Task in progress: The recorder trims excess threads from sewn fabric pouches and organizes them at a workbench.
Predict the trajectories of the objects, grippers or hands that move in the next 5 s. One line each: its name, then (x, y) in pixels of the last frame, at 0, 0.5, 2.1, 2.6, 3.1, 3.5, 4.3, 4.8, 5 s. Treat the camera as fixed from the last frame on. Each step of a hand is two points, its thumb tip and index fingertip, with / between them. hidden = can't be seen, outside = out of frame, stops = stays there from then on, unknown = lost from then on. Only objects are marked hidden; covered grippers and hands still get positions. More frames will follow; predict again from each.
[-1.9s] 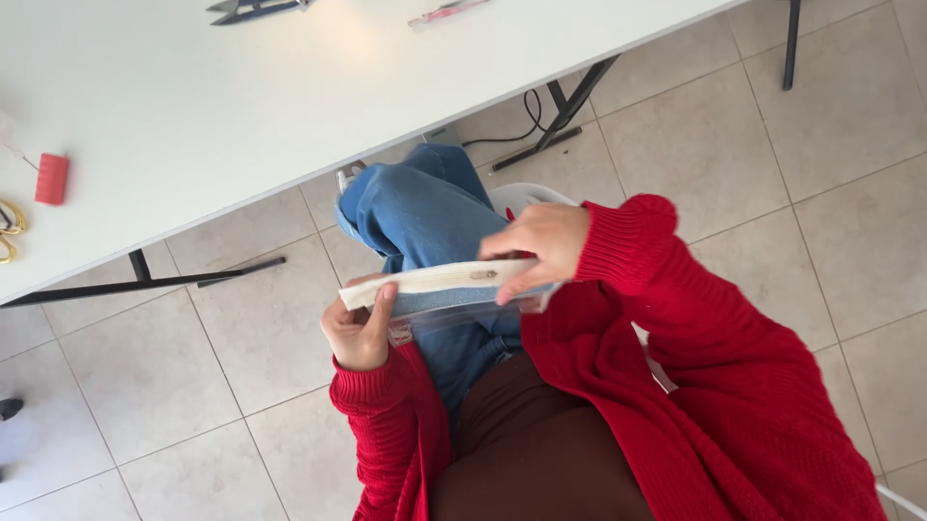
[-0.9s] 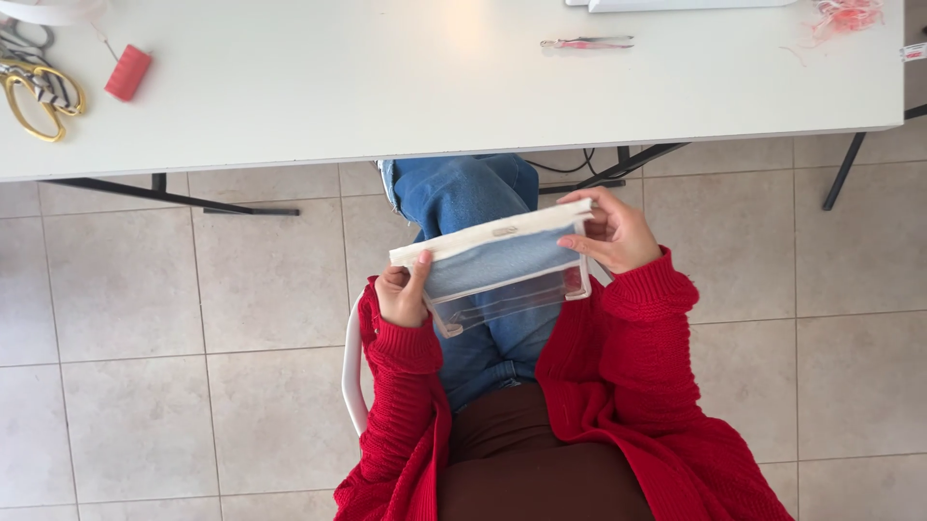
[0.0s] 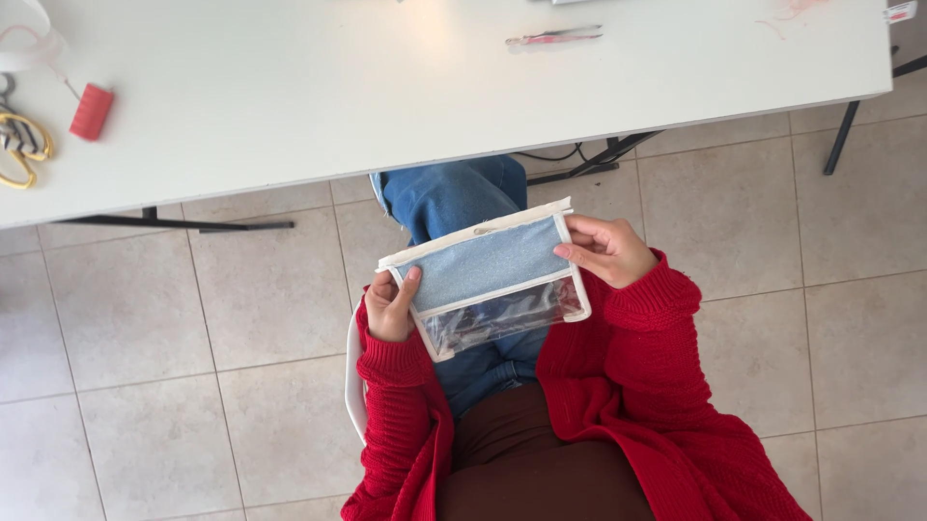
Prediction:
blue denim and clear vinyl pouch: (490, 279) (496, 279) (518, 290) (503, 286) stops
gray fabric and clear vinyl pouch: hidden hidden outside outside outside outside (512, 328) (502, 235) (493, 233)
black thread snips: outside outside outside outside outside outside (643, 334) (583, 261) (532, 260)
left hand: (415, 267)/(409, 272) (422, 267)/(417, 275) outside outside outside outside (440, 319)/(434, 313) (409, 292)/(408, 280) (394, 294)/(392, 283)
right hand: (561, 247)/(546, 224) (569, 243)/(576, 212) (602, 260)/(607, 235) (643, 270)/(634, 236) (455, 80)/(436, 32) outside (603, 299)/(597, 294) (583, 268)/(579, 250) (540, 277)/(547, 261)

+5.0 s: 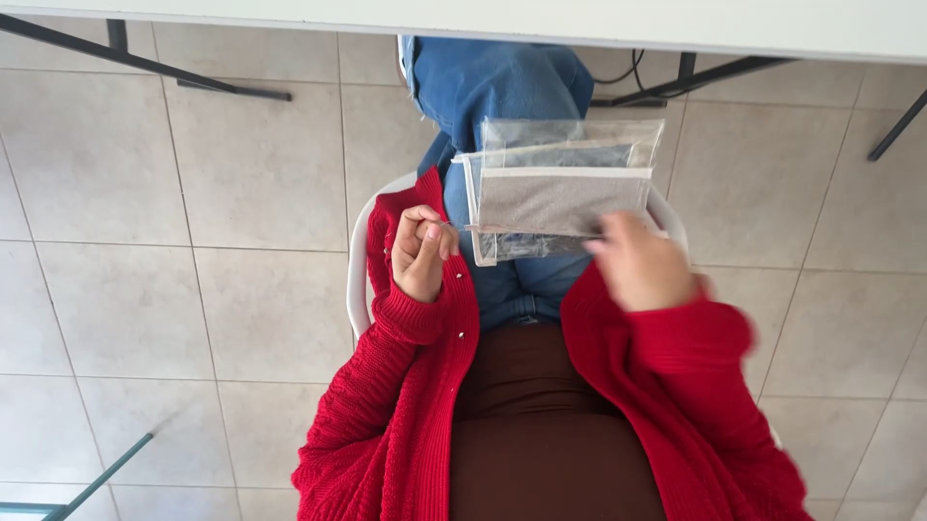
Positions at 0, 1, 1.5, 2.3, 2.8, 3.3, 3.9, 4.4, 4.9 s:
gray fabric and clear vinyl pouch: (565, 188) (584, 181) (557, 228) (551, 181) (564, 172) (593, 260) (571, 261) (573, 259) (580, 279)
black thread snips: (603, 229) (505, 251) (563, 243) (654, 231) (670, 225) (678, 247) (704, 236) (673, 256) (653, 243)
left hand: (435, 228)/(435, 216) (458, 253)/(455, 240) (469, 259)/(477, 227) (572, 246)/(579, 233) (607, 213)/(613, 212) (584, 263)/(594, 247) (510, 309)/(518, 275) (581, 262)/(589, 257) (573, 238)/(578, 232)
right hand: (593, 244)/(605, 228) (485, 259)/(488, 225) unknown

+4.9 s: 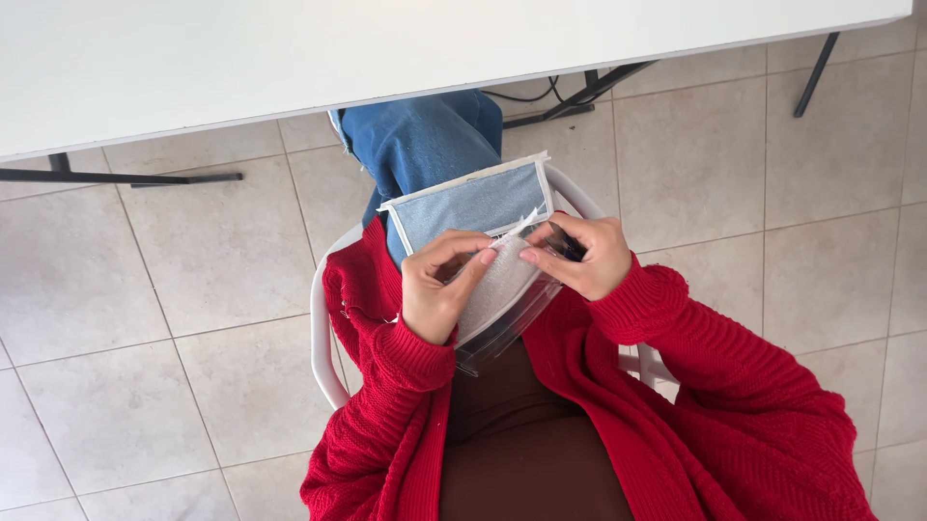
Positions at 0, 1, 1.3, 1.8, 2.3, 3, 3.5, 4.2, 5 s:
gray fabric and clear vinyl pouch: (500, 292) (492, 290) (493, 290) (495, 291) (501, 280) (500, 274) (501, 277) (496, 265) (495, 265)
black thread snips: (559, 245) (516, 246) (518, 246) (522, 244) (533, 224) (519, 244) (517, 243) (494, 265) (507, 246)
left hand: (491, 252)/(494, 246) (482, 247)/(485, 244) (484, 248)/(487, 245) (489, 249)/(492, 246) (488, 266)/(488, 256) (487, 256)/(490, 241) (486, 257)/(492, 248) (473, 273)/(467, 259) (470, 281)/(470, 267)
right hand: (522, 252)/(530, 247) (507, 258)/(514, 248) (510, 255)/(517, 250) (510, 254)/(520, 250) (528, 232)/(538, 227) (515, 254)/(524, 246) (514, 254)/(523, 248) (490, 277)/(501, 261) (502, 260)/(515, 250)

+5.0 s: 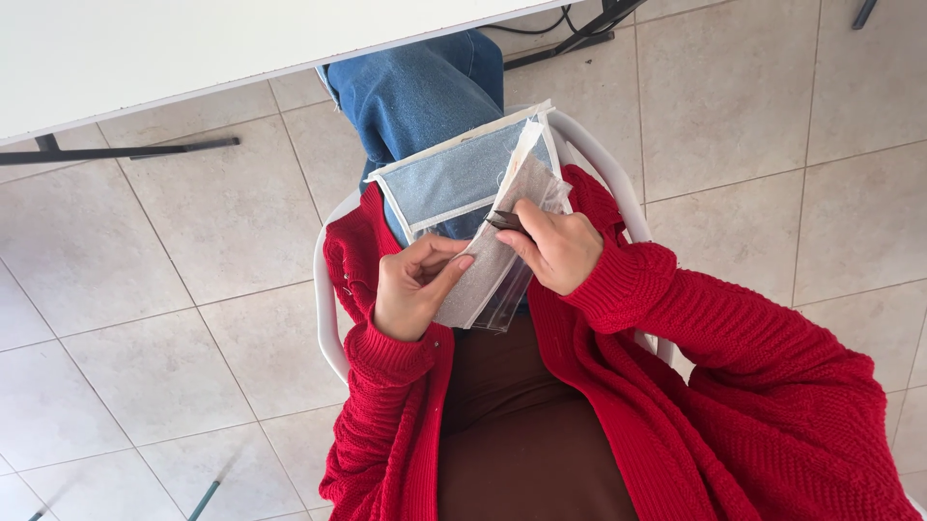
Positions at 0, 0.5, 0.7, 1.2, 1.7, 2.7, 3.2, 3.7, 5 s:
gray fabric and clear vinyl pouch: (495, 243) (504, 232) (511, 227) (512, 229) (511, 228) (514, 233) (508, 237) (529, 212) (533, 200)
black thread snips: (508, 221) (511, 221) (512, 220) (513, 218) (513, 217) (588, 145) (527, 196) (474, 260) (499, 238)
left hand: (469, 261)/(469, 246) (472, 245)/(473, 222) (474, 244)/(478, 215) (476, 244)/(478, 214) (476, 243)/(479, 213) (477, 242)/(480, 214) (478, 275)/(475, 230) (457, 272)/(448, 259) (452, 247)/(447, 250)
right hand: (503, 237)/(517, 225) (524, 214)/(548, 201) (502, 234)/(518, 217) (505, 231)/(520, 219) (505, 231)/(520, 221) (574, 152)/(589, 153) (518, 177)/(513, 182) (472, 270)/(488, 256) (471, 246)/(479, 237)

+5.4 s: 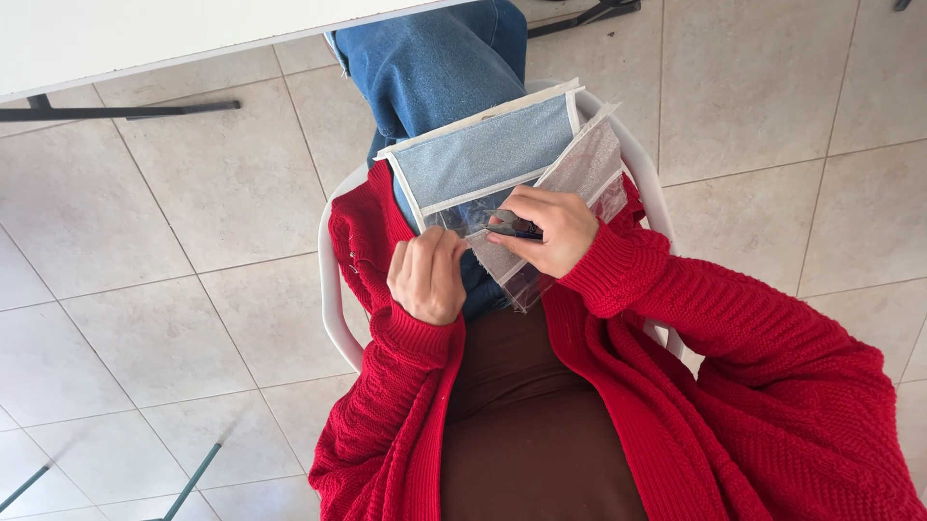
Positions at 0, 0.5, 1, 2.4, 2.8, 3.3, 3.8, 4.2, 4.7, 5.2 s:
gray fabric and clear vinyl pouch: (561, 195) (567, 197) (557, 234) (525, 231) (525, 233) (529, 234) (565, 337) (543, 312) (540, 302) (563, 293)
black thread snips: (516, 229) (517, 241) (533, 353) (527, 297) (523, 294) (528, 318) (602, 312) (564, 317) (583, 282) (875, 69)
left hand: (462, 241)/(457, 239) (454, 256)/(449, 256) (473, 324)/(487, 330) (482, 302)/(489, 297) (484, 303)/(491, 305) (491, 305)/(497, 308) (522, 313)/(524, 311) (521, 290)/(519, 296) (528, 287)/(532, 290) (514, 281)/(509, 279)
right hand: (490, 232)/(499, 227) (488, 235)/(494, 236) (521, 301)/(514, 318) (514, 303)/(532, 298) (515, 301)/(536, 295) (519, 290)/(507, 285) (550, 312)/(554, 306) (548, 299)/(548, 295) (550, 283)/(550, 281) (836, 11)/(872, 6)

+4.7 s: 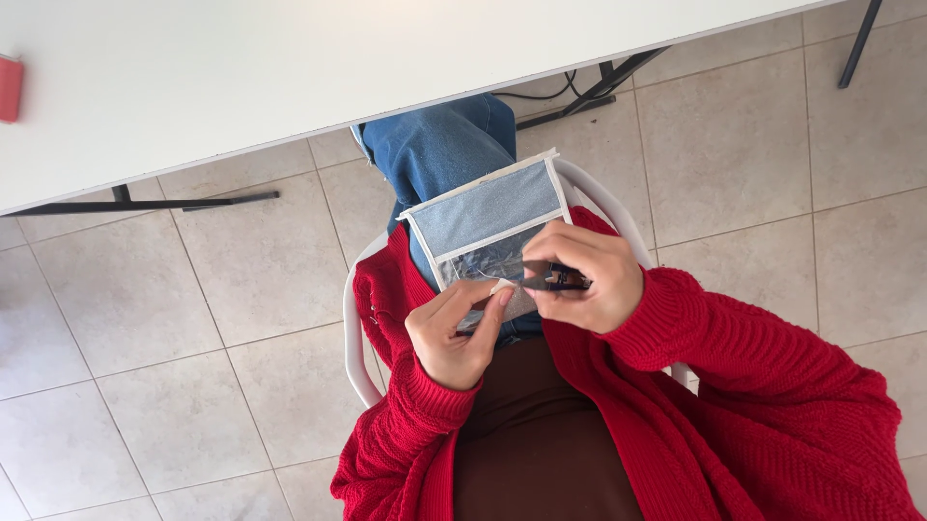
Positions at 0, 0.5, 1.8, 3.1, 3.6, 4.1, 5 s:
gray fabric and clear vinyl pouch: (519, 301) (541, 296) (494, 258) (508, 264) (508, 267) (504, 264) (486, 292)
black thread snips: (553, 279) (751, 86) (519, 229) hidden hidden hidden (538, 274)
left hand: (507, 290)/(510, 291) (497, 288)/(492, 287) (483, 239)/(472, 222) (481, 250)/(476, 238) (468, 249)/(467, 239) (458, 259)/(448, 242) (473, 311)/(479, 312)
right hand: (525, 284)/(525, 280) (714, 50)/(734, 42) (512, 213)/(508, 208) unknown

